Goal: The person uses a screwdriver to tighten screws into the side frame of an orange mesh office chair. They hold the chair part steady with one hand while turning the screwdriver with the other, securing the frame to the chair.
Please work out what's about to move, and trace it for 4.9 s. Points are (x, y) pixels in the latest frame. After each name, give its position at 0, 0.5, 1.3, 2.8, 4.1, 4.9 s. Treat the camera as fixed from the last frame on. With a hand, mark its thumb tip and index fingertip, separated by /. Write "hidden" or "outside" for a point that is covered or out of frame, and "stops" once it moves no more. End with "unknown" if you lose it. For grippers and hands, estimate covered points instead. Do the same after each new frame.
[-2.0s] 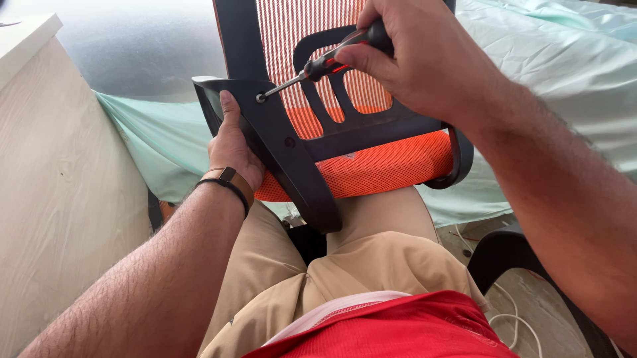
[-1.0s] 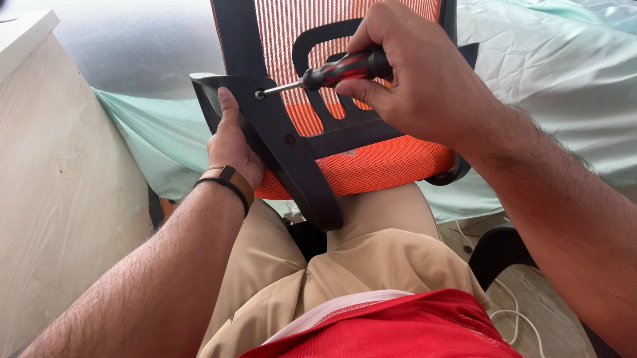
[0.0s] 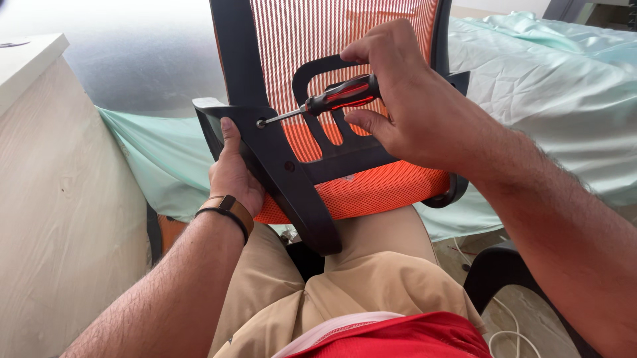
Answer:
red and black screwdriver: (330, 99) (328, 91) (325, 120) (309, 125) (312, 126) (318, 121)
right hand: (353, 120)/(355, 57) (352, 103)/(360, 52) (327, 134)/(362, 108) (330, 147)/(317, 89) (321, 144)/(336, 118) (324, 130)/(356, 106)

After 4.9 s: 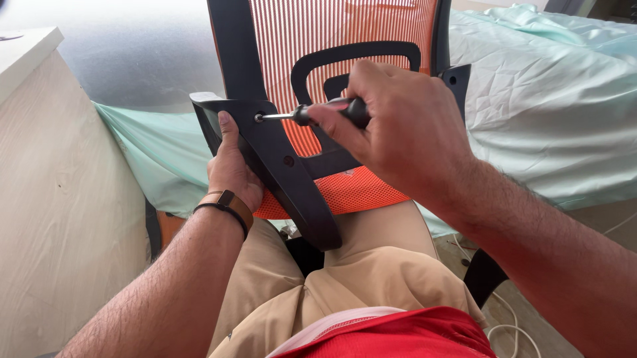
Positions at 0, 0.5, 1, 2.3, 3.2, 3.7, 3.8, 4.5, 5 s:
red and black screwdriver: (317, 114) (315, 117) (323, 109) (327, 98) (327, 103) (327, 114) (326, 113) (324, 109) (343, 93)
left hand: (220, 114)/(249, 129) (220, 115)/(247, 130) (219, 114)/(250, 129) (218, 113)/(246, 126) (217, 116)/(245, 129) (222, 111)/(249, 126) (237, 110)/(252, 129) (217, 114)/(247, 122) (219, 115)/(249, 126)
right hand: (322, 123)/(355, 98) (325, 137)/(328, 120) (346, 98)/(363, 98) (339, 111)/(347, 78) (347, 126)/(351, 66) (338, 144)/(348, 80) (347, 135)/(349, 76) (349, 132)/(350, 76) (364, 99)/(382, 79)

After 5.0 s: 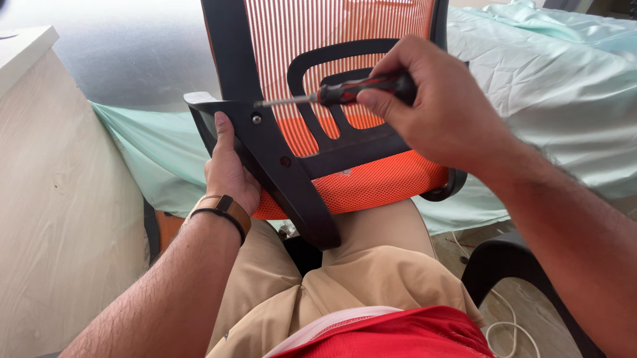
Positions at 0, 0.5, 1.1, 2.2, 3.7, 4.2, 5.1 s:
red and black screwdriver: (340, 93) (335, 81) (200, 132) (226, 179) (241, 193) (241, 193) (248, 192)
left hand: (216, 116)/(247, 127) (219, 120)/(245, 130) (225, 122)/(221, 126) (223, 118)/(228, 144) (238, 132)/(240, 157) (240, 133)/(246, 157) (251, 133)/(257, 150)
right hand: (362, 100)/(380, 79) (379, 87)/(376, 106) (261, 148)/(252, 112) (258, 126)/(264, 122) (262, 129)/(269, 117) (250, 121)/(279, 117) (258, 112)/(284, 124)

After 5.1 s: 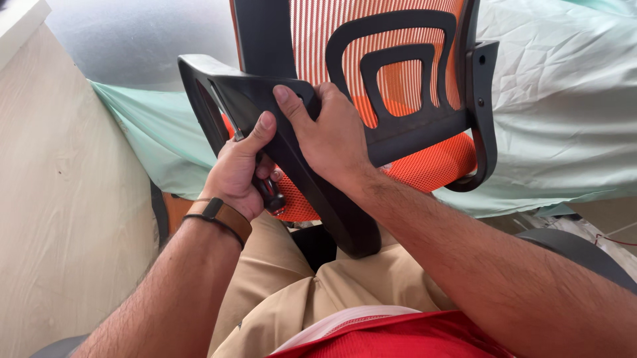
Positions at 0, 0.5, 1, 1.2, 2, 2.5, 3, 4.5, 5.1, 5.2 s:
red and black screwdriver: (261, 179) (261, 182) (261, 182) (261, 183) (262, 184) (262, 185) (198, 146) (380, 139) (393, 114) (385, 116)
black plastic chair armrest: (289, 145) (289, 148) (290, 150) (289, 150) (290, 152) (290, 152) (274, 150) (290, 148) (284, 132) (285, 131)
silver screw: hidden (298, 105) (297, 107) (297, 107) (295, 108) (294, 109) (294, 109) (294, 109) (294, 109) (289, 87)
left hand: (266, 115)/(270, 134) (266, 115)/(269, 133) (263, 115)/(263, 139) (265, 116)/(265, 141) (267, 117)/(267, 142) (267, 117)/(271, 138) (209, 114)/(215, 132) (239, 99)/(265, 102) (227, 74)/(256, 79) (228, 74)/(257, 80)
right hand: (276, 91)/(301, 106) (297, 113)/(307, 93) (295, 113)/(302, 105) (289, 106)/(305, 105) (285, 107)/(307, 106) (298, 122)/(319, 109) (285, 209)/(295, 137) (420, 173)/(407, 129) (431, 144)/(417, 99) (424, 149)/(411, 105)

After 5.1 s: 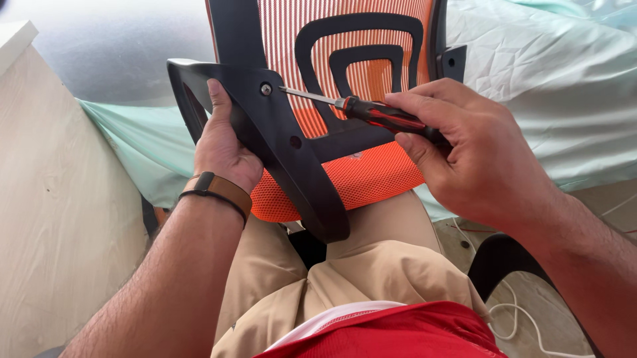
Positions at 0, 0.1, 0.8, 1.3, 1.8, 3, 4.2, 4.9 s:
red and black screwdriver: (366, 110) (360, 113) (350, 115) (350, 113) (339, 105) (337, 100) (341, 96) (346, 107)
right hand: (404, 137)/(387, 95) (398, 143)/(384, 101) (389, 147)/(374, 103) (391, 141)/(374, 97) (373, 135)/(362, 110) (365, 122)/(360, 85) (377, 117)/(386, 83) (373, 136)/(397, 91)

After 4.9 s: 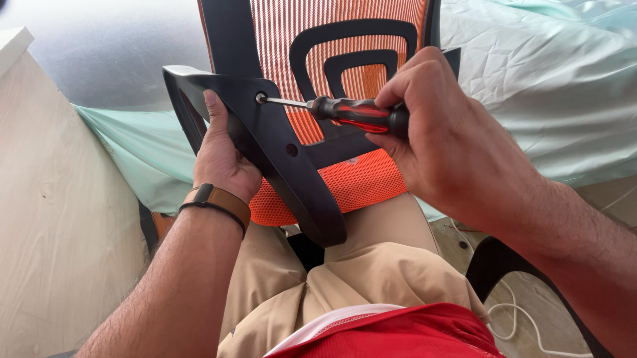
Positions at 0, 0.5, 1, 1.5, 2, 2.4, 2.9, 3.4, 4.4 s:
red and black screwdriver: (340, 110) (340, 112) (344, 125) (344, 115) (344, 114) (344, 116) (349, 115) (344, 120) (331, 123)
left hand: (207, 93)/(239, 97) (208, 94)/(237, 102) (209, 95)/(238, 99) (208, 93)/(239, 100) (215, 90)/(240, 99) (235, 90)/(244, 103) stops
right hand: (368, 139)/(391, 94) (377, 125)/(404, 122) (366, 154)/(388, 119) (364, 127)/(381, 116) (364, 117)/(379, 110) (364, 122)/(380, 113) (357, 131)/(369, 111) (351, 142)/(365, 113) (353, 153)/(361, 113)

